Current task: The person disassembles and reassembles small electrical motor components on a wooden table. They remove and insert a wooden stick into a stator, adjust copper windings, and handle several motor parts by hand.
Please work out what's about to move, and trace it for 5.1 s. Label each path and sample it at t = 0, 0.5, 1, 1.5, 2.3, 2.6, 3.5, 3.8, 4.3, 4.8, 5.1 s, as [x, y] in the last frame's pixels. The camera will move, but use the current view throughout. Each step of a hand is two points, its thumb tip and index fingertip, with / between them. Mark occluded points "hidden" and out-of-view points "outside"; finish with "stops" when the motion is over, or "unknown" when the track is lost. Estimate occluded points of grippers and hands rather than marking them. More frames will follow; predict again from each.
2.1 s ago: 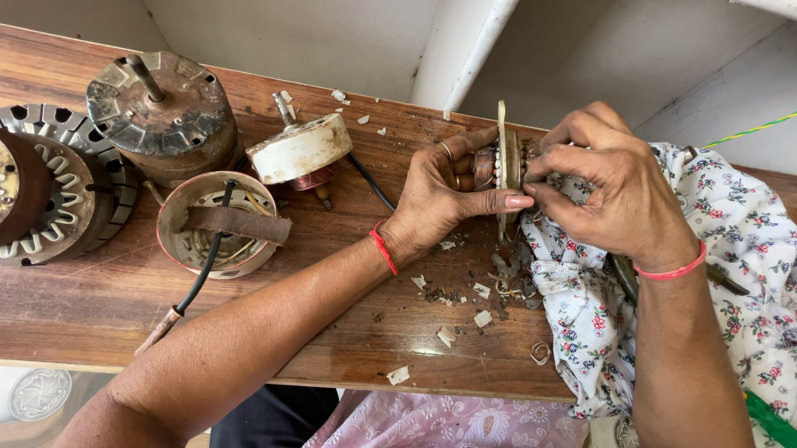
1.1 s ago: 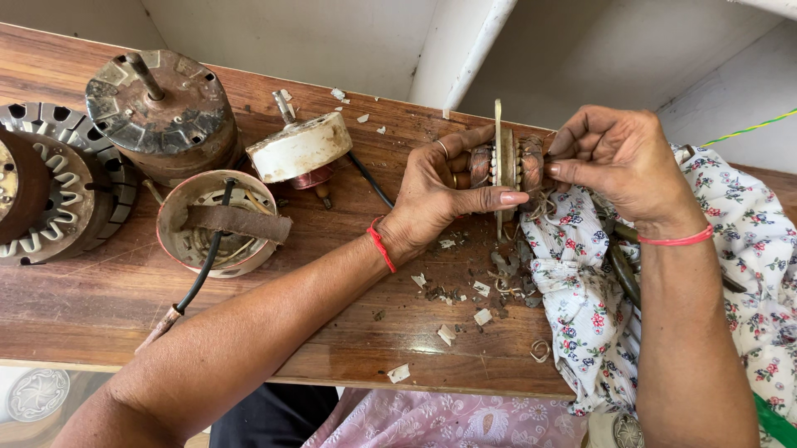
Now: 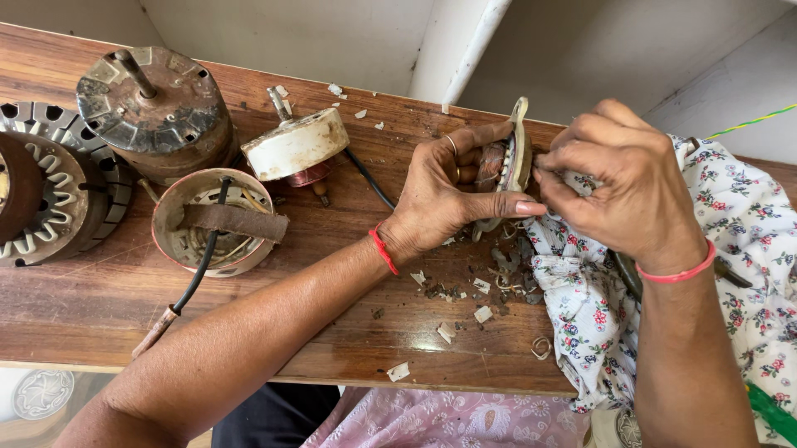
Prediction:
small stator with copper windings and cream flange: [511, 167] [512, 170] [522, 174] [535, 186] [524, 185] stops
left hand: [525, 209]/[512, 127] [526, 221]/[508, 116] [524, 235]/[516, 124] [526, 227]/[528, 190] [525, 217]/[505, 195] [527, 217]/[505, 197] [514, 223]/[507, 199] [521, 221]/[505, 202] [523, 221]/[505, 201] stops
right hand: [545, 177]/[548, 167] [543, 171]/[559, 165] [582, 107]/[586, 113] [549, 126]/[528, 118] [537, 126]/[514, 121] stops

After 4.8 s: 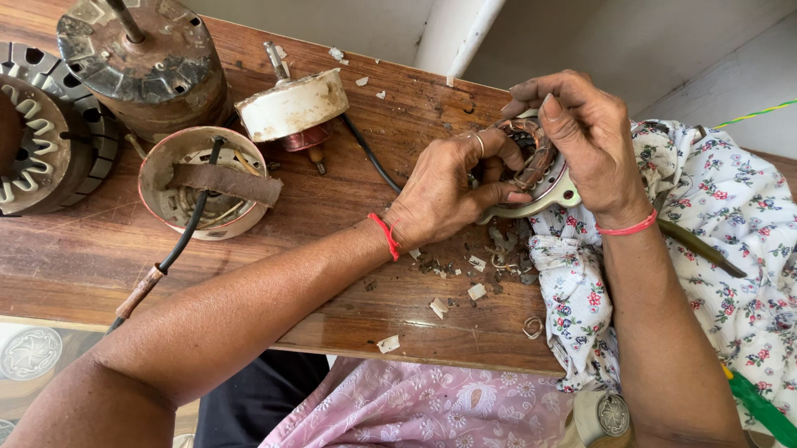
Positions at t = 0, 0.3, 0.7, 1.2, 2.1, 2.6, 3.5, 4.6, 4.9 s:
left hand: [525, 201]/[508, 172] [527, 201]/[506, 177] [528, 196]/[504, 175] [528, 190]/[501, 181] [498, 191]/[517, 170] [515, 198]/[516, 178] [509, 184]/[517, 166] [521, 199]/[514, 176] [522, 194]/[511, 177]

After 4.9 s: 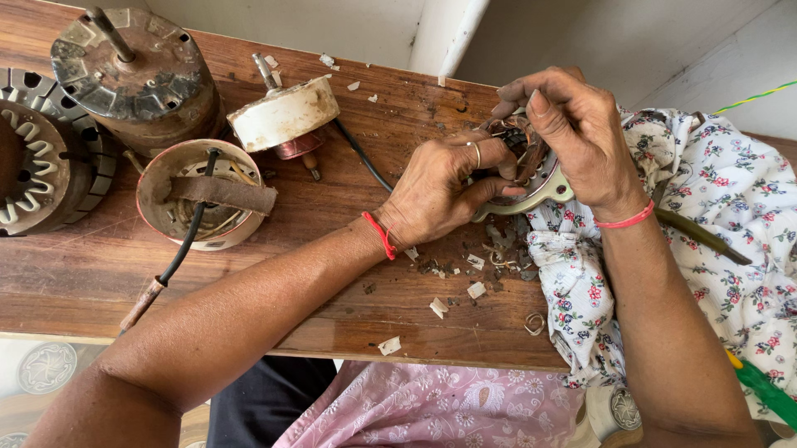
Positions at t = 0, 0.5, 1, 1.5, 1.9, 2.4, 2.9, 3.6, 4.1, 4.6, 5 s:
left hand: [516, 192]/[504, 175] [513, 187]/[509, 171] [509, 170]/[488, 161] [509, 179]/[493, 157] [511, 193]/[510, 174] [501, 188]/[502, 176] [509, 191]/[500, 176] [498, 188]/[502, 179] [491, 188]/[505, 170] [513, 183]/[504, 157] [517, 186]/[519, 170]
right hand: [536, 97]/[508, 100] [536, 94]/[508, 100] [536, 94]/[509, 100] [535, 94]/[509, 99] [534, 95]/[510, 100] [532, 95]/[507, 100] [535, 94]/[506, 99] [535, 92]/[505, 99] [535, 93]/[505, 99] [538, 109]/[522, 92] [532, 166]/[528, 149]

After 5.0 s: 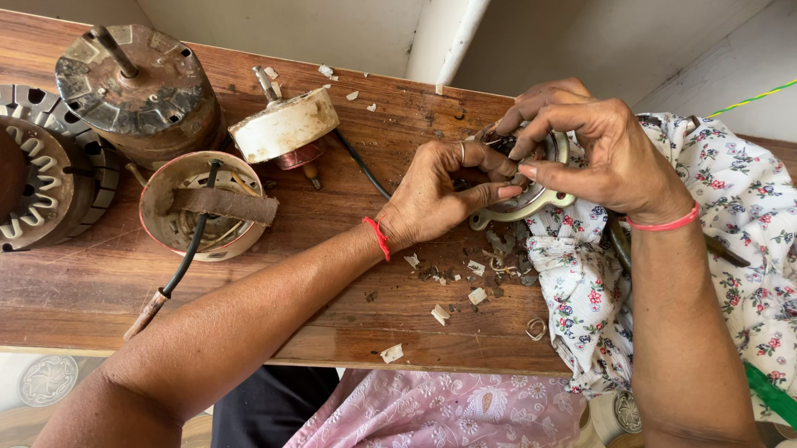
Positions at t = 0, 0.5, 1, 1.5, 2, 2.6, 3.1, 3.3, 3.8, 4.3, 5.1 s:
small stator with copper windings and cream flange: [522, 171] [516, 170] [517, 169] [515, 169] [513, 172] [516, 172] [524, 174] [517, 170] [529, 172] [536, 169] [532, 155]
left hand: [512, 196]/[514, 180] [525, 207]/[514, 184] [524, 207]/[515, 186] [522, 210]/[508, 180] [519, 206]/[506, 189] [521, 209]/[509, 178] [528, 215]/[506, 157] [496, 137]/[477, 104] [487, 157]/[488, 124] [526, 183]/[512, 133] [518, 179]/[515, 169]
right hand: [526, 176]/[522, 160] [529, 187]/[543, 177] [531, 187]/[545, 176] [552, 102]/[535, 112] [539, 106]/[518, 121] [552, 101]/[522, 121] [566, 94]/[525, 125] [595, 87]/[543, 104] [617, 67]/[562, 97] [632, 62]/[563, 89] [636, 60]/[559, 100]

